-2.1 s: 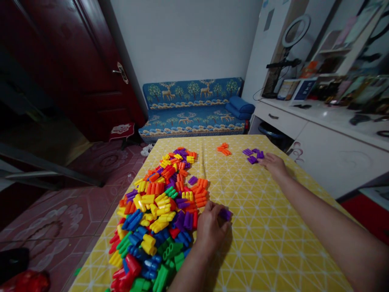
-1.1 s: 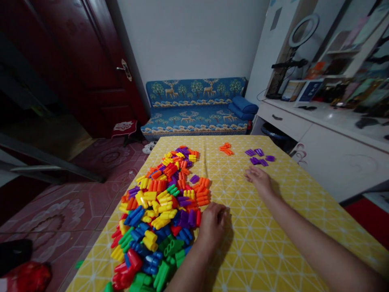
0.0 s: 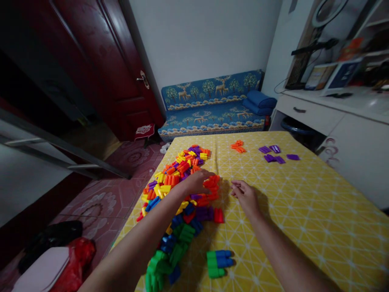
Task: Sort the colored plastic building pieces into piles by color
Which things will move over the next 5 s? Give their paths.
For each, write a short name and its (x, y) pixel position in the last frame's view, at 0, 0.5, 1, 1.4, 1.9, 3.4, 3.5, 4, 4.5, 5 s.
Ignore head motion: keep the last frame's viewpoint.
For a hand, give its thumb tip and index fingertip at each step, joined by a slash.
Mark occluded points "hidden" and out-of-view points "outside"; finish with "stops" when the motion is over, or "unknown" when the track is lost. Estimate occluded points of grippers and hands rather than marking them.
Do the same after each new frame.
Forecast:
orange building piece: (213, 180) (214, 176) (219, 181) (222, 174) (222, 174) (232, 166) (233, 153) stops
orange building piece: (210, 196) (213, 194) (217, 192) (212, 189) hidden hidden hidden hidden (223, 183) (224, 184)
left hand: (210, 193)/(216, 178) (214, 188)/(219, 180) (214, 190)/(216, 175) (208, 187)/(208, 172) (221, 192)/(225, 192) (222, 193)/(224, 192) (222, 193)/(225, 192) (218, 192)/(226, 187) (218, 189)/(222, 181) (219, 189)/(223, 181)
right hand: (232, 185)/(232, 183) (231, 185)/(231, 183) (231, 192)/(226, 175) (223, 199)/(213, 185) (231, 178)/(227, 170) (232, 169)/(232, 165) (233, 159)/(234, 154) (225, 185)/(225, 180) stops

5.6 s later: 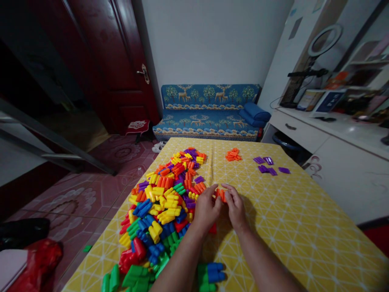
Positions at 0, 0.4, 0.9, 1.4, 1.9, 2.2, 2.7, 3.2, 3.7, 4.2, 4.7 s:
green building piece: (204, 278) (204, 278) (204, 278) (204, 278) (204, 278) (204, 278) (210, 231) (214, 201) (218, 199) (218, 193) (236, 189)
blue building piece: (216, 272) (216, 272) (216, 272) (216, 272) (216, 272) (216, 272) hidden hidden hidden hidden (229, 192)
red building piece: (213, 229) (213, 229) (213, 229) (213, 229) (213, 229) (213, 229) (216, 216) (220, 205) (222, 195) stops
orange building piece: (221, 195) (219, 193) (220, 188) (222, 167) (219, 155) stops
left hand: (219, 197)/(219, 186) (216, 195)/(217, 192) (211, 194)/(215, 189) (215, 195)/(218, 194) (210, 196)/(216, 189) (206, 193)/(212, 186) (204, 189)/(208, 185) (206, 190)/(211, 186) (210, 200)/(216, 186) (205, 187)/(209, 184) (225, 200)/(220, 191)
right hand: (226, 191)/(222, 185) (221, 192)/(222, 186) (221, 192)/(222, 189) (224, 167)/(226, 165) (225, 202)/(225, 191) (217, 286)/(215, 238) (213, 230)/(204, 200) (214, 203)/(212, 190) (217, 199)/(215, 189) (224, 191)/(219, 189) (237, 186)/(230, 186)

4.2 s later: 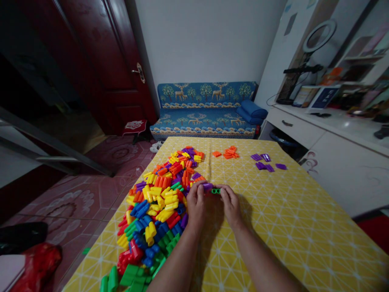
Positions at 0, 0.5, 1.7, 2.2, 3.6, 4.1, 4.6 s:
green building piece: (216, 191) (234, 186) (223, 205) (213, 212) stops
blue building piece: hidden (226, 189) (219, 189) (213, 196) (214, 190) stops
red building piece: (220, 195) (219, 196) (209, 190) (203, 195) hidden hidden hidden
purple building piece: (207, 187) (214, 194) (201, 195) (196, 191) hidden (286, 173) (286, 173)
left hand: (202, 185)/(206, 182) (223, 198)/(218, 189) (208, 188)/(209, 192) (196, 186)/(193, 179) (218, 201)/(223, 196) (211, 194)/(216, 190) (199, 191)/(196, 180)
right hand: (221, 189)/(217, 187) (234, 184)/(228, 184) (219, 192)/(218, 188) (214, 198)/(214, 196) unknown

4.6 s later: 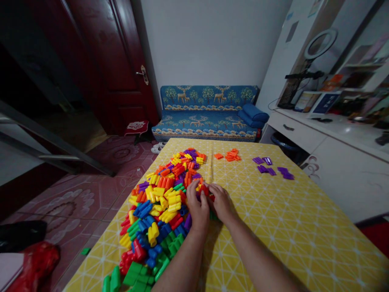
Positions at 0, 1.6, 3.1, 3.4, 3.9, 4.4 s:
blue building piece: (217, 192) (217, 192) (217, 192) (217, 192) (212, 188) (208, 185)
orange building piece: (204, 188) (231, 157) (230, 158) (230, 158) (230, 158) hidden
purple building piece: hidden (211, 189) (277, 177) (279, 174) stops
left hand: (201, 192)/(199, 181) (209, 191)/(209, 187) (212, 193)/(214, 190) (208, 193)/(210, 188) (207, 191)/(211, 188) (210, 191)/(209, 185)
right hand: (208, 195)/(203, 185) (228, 158)/(231, 154) (273, 182)/(281, 180) (248, 192)/(250, 186) (214, 197)/(208, 192) (212, 195)/(210, 192)

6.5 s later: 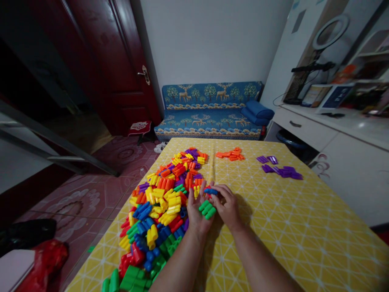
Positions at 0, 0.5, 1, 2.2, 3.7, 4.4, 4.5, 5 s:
green building piece: (207, 210) (210, 211) hidden (214, 195) (238, 166) (229, 169) (228, 170) (279, 195)
blue building piece: (211, 191) (217, 187) (209, 196) hidden (204, 198) stops
red building piece: (208, 193) (213, 196) hidden (211, 188) (231, 165) (231, 164) (237, 167) (265, 181)
left hand: (192, 185)/(206, 181) (201, 186)/(211, 182) (201, 190)/(201, 184) (208, 190)/(209, 185) (224, 202)/(230, 201) stops
right hand: (214, 194)/(210, 188) (221, 189)/(218, 184) (222, 191)/(216, 193) (213, 199)/(212, 193) (235, 166)/(237, 168) (228, 172)/(227, 169) (229, 173)/(227, 168) (279, 199)/(277, 191)

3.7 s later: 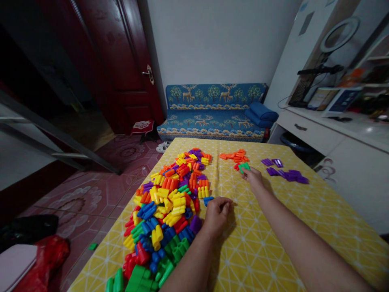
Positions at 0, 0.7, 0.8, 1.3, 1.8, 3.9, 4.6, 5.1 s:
green building piece: (244, 168) (234, 171) (234, 172) (287, 199) (285, 192) (249, 193) stops
red building piece: (237, 167) (237, 166) (243, 169) (273, 185) (317, 209) stops
green building piece: (184, 190) (184, 190) (184, 190) (184, 190) (184, 190) (202, 180) (226, 182) (243, 183)
right hand: (240, 168)/(242, 170) (232, 174)/(231, 171) (233, 175)/(231, 170) (286, 203)/(283, 195) (285, 196)/(285, 192) (205, 184)/(203, 178) (230, 185)/(227, 182) (198, 194)/(198, 184)

